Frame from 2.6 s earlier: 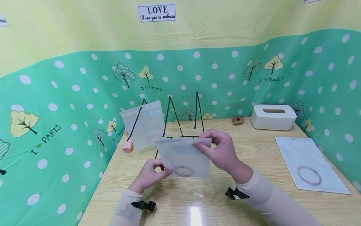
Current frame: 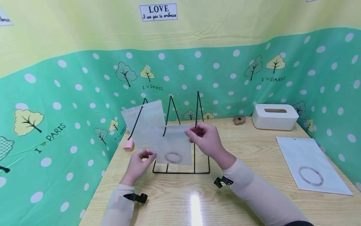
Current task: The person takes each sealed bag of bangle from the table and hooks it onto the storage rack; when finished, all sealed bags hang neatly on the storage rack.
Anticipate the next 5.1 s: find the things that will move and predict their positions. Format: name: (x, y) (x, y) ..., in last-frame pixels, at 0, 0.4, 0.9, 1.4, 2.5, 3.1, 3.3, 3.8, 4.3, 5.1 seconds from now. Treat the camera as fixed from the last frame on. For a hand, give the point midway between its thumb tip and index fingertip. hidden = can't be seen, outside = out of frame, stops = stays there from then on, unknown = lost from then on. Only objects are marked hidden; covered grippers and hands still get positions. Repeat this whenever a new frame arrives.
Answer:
frosted zip bag with bangle: (170, 145) (171, 139) (173, 132) (173, 127) (174, 122) stops
left hand: (152, 156) (153, 150) (154, 143) (155, 138) (157, 133) (158, 132) (158, 133) (158, 133) (157, 133) (153, 140)
right hand: (185, 134) (185, 127) (185, 119) (185, 113) (186, 107) (186, 108) (186, 108) (187, 108) (187, 108) (200, 113)

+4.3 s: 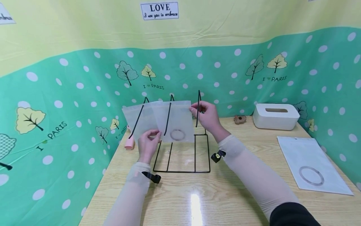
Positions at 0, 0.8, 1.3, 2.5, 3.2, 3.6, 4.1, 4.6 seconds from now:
left hand: (158, 132) (154, 139) (154, 150) (156, 163) (156, 166) stops
right hand: (188, 108) (201, 113) (222, 121) (277, 122) (299, 126) (300, 130) (300, 132) (298, 133)

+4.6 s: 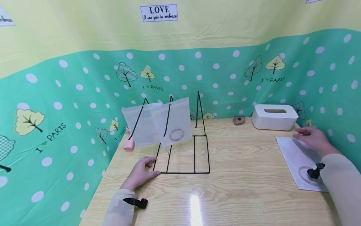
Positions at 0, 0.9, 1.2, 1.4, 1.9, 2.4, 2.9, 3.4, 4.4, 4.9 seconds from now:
frosted zip bag with bangle: (306, 163) (300, 167) (300, 167) (300, 167) (293, 168) (283, 167) (280, 162) (274, 153) (264, 139) (263, 142)
right hand: (297, 133) (292, 140) (293, 143) (294, 143) (290, 142) (282, 140) (281, 133) (283, 126) (280, 121) (279, 123)

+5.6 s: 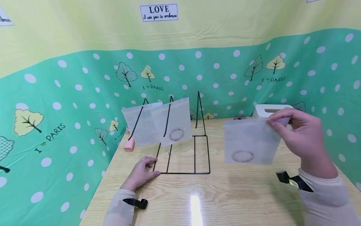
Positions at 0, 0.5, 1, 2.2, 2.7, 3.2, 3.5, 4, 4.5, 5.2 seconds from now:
frosted zip bag with bangle: (252, 141) (244, 144) (233, 145) (210, 149) (202, 151) (199, 148) (198, 146) (198, 142) (198, 136) (198, 130)
left hand: (156, 168) (156, 168) (156, 164) (177, 166) (183, 171) (181, 168) (181, 166) (181, 160) (181, 155) (180, 147)
right hand: (272, 122) (263, 124) (250, 124) (222, 128) (213, 131) (208, 129) (208, 128) (207, 123) (207, 115) (206, 109)

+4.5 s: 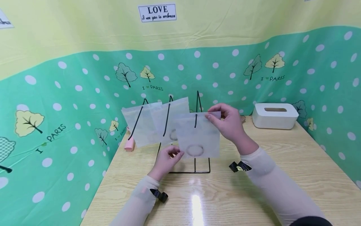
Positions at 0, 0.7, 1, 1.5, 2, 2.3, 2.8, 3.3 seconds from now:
frosted zip bag with bangle: (197, 136) (198, 129) (197, 126) (197, 121) (198, 119) (198, 119) stops
left hand: (181, 154) (179, 146) (180, 143) (180, 138) (182, 135) stops
right hand: (206, 114) (205, 108) (205, 105) (205, 101) (205, 98) (205, 97) (208, 95) (215, 93)

